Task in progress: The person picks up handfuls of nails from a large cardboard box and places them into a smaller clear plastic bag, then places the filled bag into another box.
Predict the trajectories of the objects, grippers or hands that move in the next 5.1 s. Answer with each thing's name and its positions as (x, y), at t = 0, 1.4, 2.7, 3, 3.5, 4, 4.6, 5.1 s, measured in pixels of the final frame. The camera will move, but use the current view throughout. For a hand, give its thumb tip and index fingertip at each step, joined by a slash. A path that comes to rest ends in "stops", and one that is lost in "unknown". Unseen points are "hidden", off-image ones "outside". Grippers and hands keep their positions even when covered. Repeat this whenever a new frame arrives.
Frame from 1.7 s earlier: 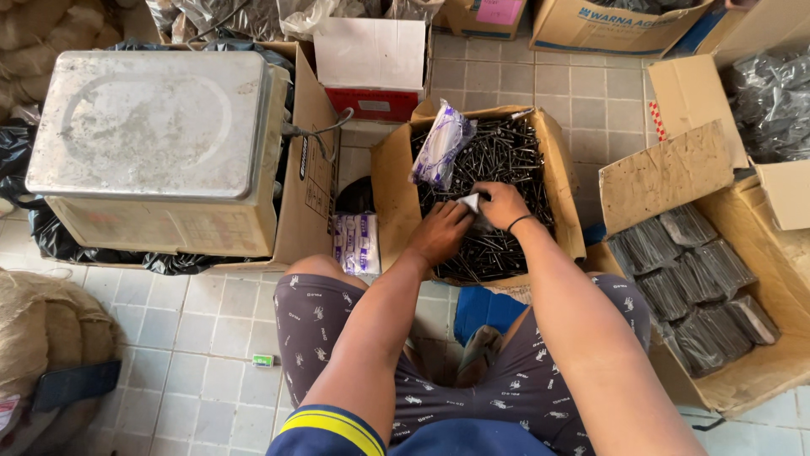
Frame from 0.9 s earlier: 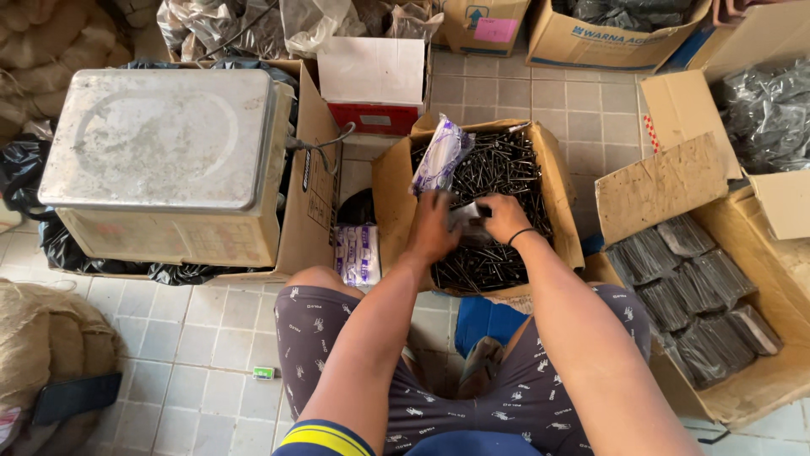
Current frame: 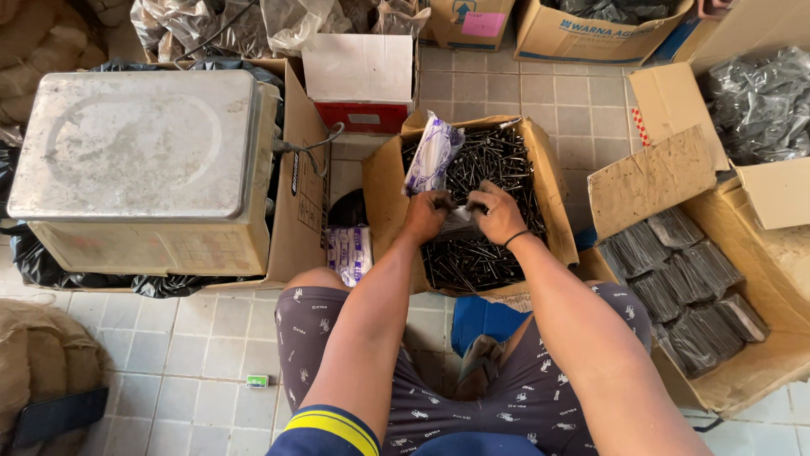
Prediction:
clear plastic bag filled with nails: (458, 219) (461, 224) (454, 227) (463, 233) (470, 230) (470, 234) (478, 231) (474, 229)
small metal stapler: hidden hidden hidden hidden hidden hidden (484, 207) (521, 191)
left hand: (456, 208)/(468, 206) (463, 221)/(472, 213) (453, 223)/(464, 207) (463, 226)/(469, 219) (462, 225)/(464, 218) (467, 222)/(473, 217) (468, 231)/(473, 224) (467, 222)/(473, 219)
right hand: (470, 211)/(462, 210) (470, 213)/(456, 206) (466, 220)/(456, 208) (466, 222)/(461, 210) (476, 220)/(466, 209) (472, 224)/(472, 210) (497, 207)/(488, 192) (509, 198)/(516, 178)

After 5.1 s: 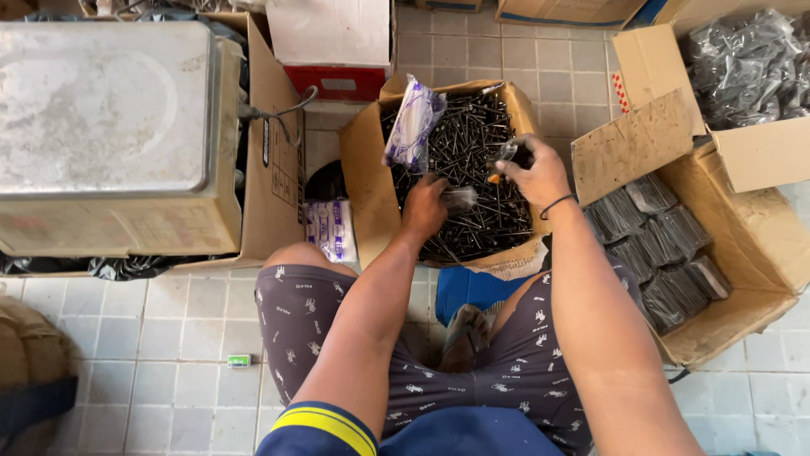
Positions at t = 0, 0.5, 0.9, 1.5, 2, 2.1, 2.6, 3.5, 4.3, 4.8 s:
clear plastic bag filled with nails: (459, 199) (456, 203) (456, 201) (456, 199) (453, 202) (455, 201) (451, 200) (447, 201) stops
small metal stapler: (508, 158) (483, 177) (480, 177) (466, 183) (466, 183) (467, 180) (474, 176) (456, 182) (452, 174) (459, 168)
left hand: (453, 192)/(458, 188) (457, 193)/(460, 189) (457, 196)/(463, 184) (454, 192)/(463, 191) (451, 190)/(461, 185) (453, 190)/(461, 185) (452, 194)/(454, 183) (438, 194)/(441, 182) (435, 196)/(447, 183) (423, 196)/(430, 192)
right hand: (495, 166)/(503, 145) (478, 176)/(481, 165) (473, 178)/(477, 171) (449, 200)/(457, 183) (450, 193)/(458, 183) (450, 192)/(457, 185) (457, 189)/(461, 179) (438, 199)/(447, 188) (439, 190)/(447, 185) (439, 182)/(446, 175)

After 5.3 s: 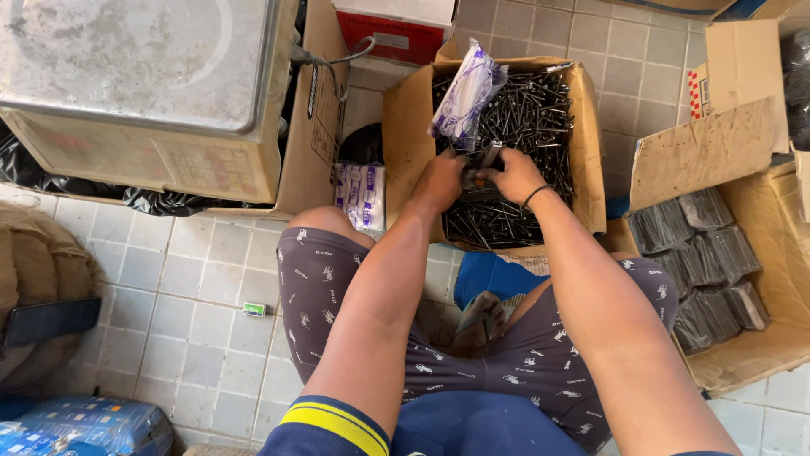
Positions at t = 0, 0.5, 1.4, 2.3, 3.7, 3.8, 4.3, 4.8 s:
clear plastic bag filled with nails: (476, 182) (472, 183) (505, 180) (537, 112) (489, 151) (492, 153) (508, 149) (506, 149)
small metal stapler: (487, 158) (483, 157) (528, 148) hidden hidden hidden hidden hidden
left hand: (467, 171)/(476, 166) (466, 169)/(477, 165) (494, 214)/(506, 168) (565, 135)/(547, 125) (443, 107)/(471, 100) (446, 106)/(477, 95) (508, 140)/(512, 107) (503, 142)/(509, 128)
right hand: (468, 172)/(476, 167) (472, 166)/(471, 163) (513, 160)/(527, 158) (566, 86)/(537, 96) (465, 165)/(493, 129) (466, 161)/(496, 129) (514, 143)/(504, 124) (466, 166)/(494, 120)

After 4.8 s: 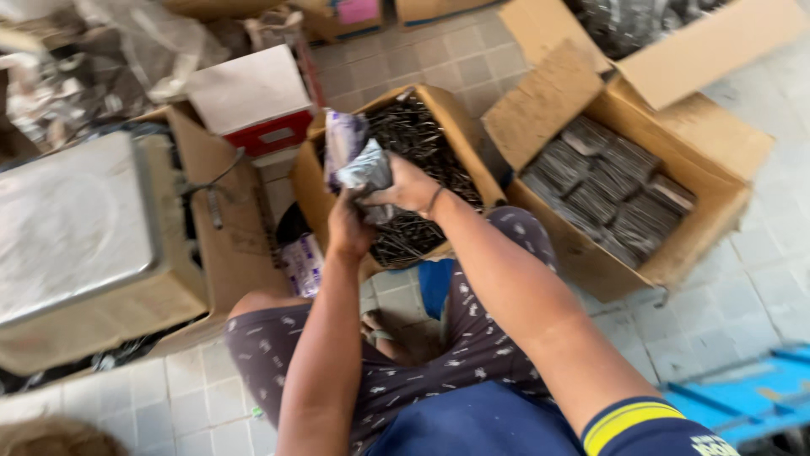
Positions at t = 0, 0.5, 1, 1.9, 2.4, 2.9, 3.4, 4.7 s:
clear plastic bag filled with nails: (370, 181) (566, 131) (591, 189) hidden hidden hidden hidden hidden
purple and white pack of plastic bags: (343, 144) (343, 144) (343, 144) (343, 144) (343, 144) (327, 141) (342, 167) (342, 171)
left hand: (366, 177)/(369, 163) (525, 162)/(497, 135) (534, 206)/(525, 188) (557, 163)/(548, 142) (294, 167)/(293, 161) (304, 182)/(298, 177) (302, 152)/(321, 172) (325, 163)/(299, 136)
right hand: (336, 212)/(347, 166) (536, 169)/(562, 127) (571, 204)/(589, 178) (544, 173)/(549, 167) (346, 142)/(340, 134) (313, 167)/(328, 164) (341, 171)/(345, 169) (356, 189)/(357, 185)

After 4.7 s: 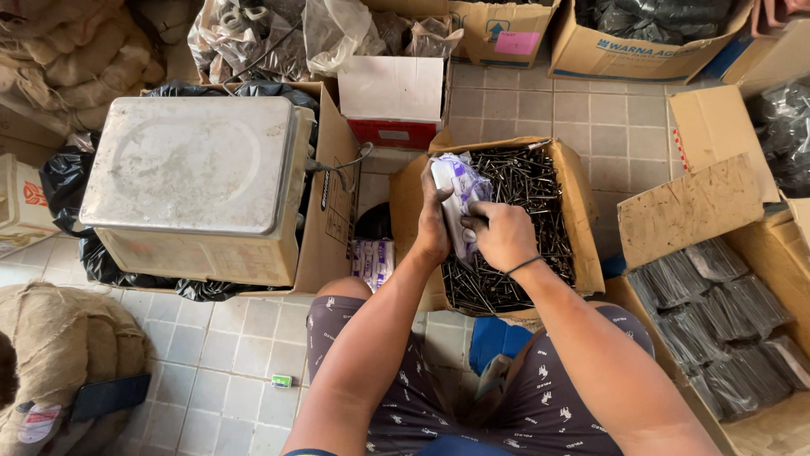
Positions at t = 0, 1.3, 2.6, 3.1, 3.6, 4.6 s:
purple and white pack of plastic bags: (459, 203) (440, 203) (467, 146) (470, 154) stops
empty clear plastic bag: hidden (461, 193) (557, 193) (507, 206) (475, 203) (512, 222)
left hand: (455, 195)/(438, 157) (473, 199)/(416, 160) (484, 161)/(514, 135) (497, 181)/(485, 176) (463, 211)/(455, 208) (497, 233)/(501, 227)
right hand: (465, 225)/(467, 221) (476, 216)/(470, 201) (603, 186)/(617, 188) (502, 214)/(521, 195) (457, 216)/(498, 194) (529, 236)/(529, 228)

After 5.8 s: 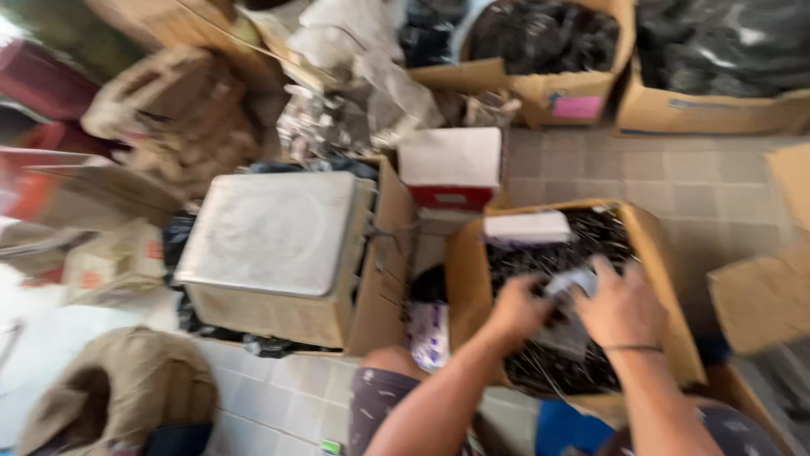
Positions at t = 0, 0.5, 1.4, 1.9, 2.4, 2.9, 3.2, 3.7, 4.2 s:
empty clear plastic bag: (566, 304) (564, 239) (549, 241) (533, 239) (550, 256) (529, 258) (537, 263) (559, 305) (562, 324)
left hand: (572, 300)/(562, 288) (569, 284)/(565, 289) (526, 254)/(527, 249) (526, 249)/(524, 256) (527, 267)/(508, 251) (516, 252)/(519, 243) (527, 276)/(503, 258) (556, 330)/(537, 295) (583, 361)/(552, 323)
right hand: (570, 294)/(594, 273) (574, 256)/(591, 251) (574, 248)/(566, 253) (553, 266)/(564, 234) (556, 262)/(564, 264) (515, 292)/(530, 265) (538, 276)/(551, 271) (569, 311)/(579, 298) (601, 314)/(604, 307)

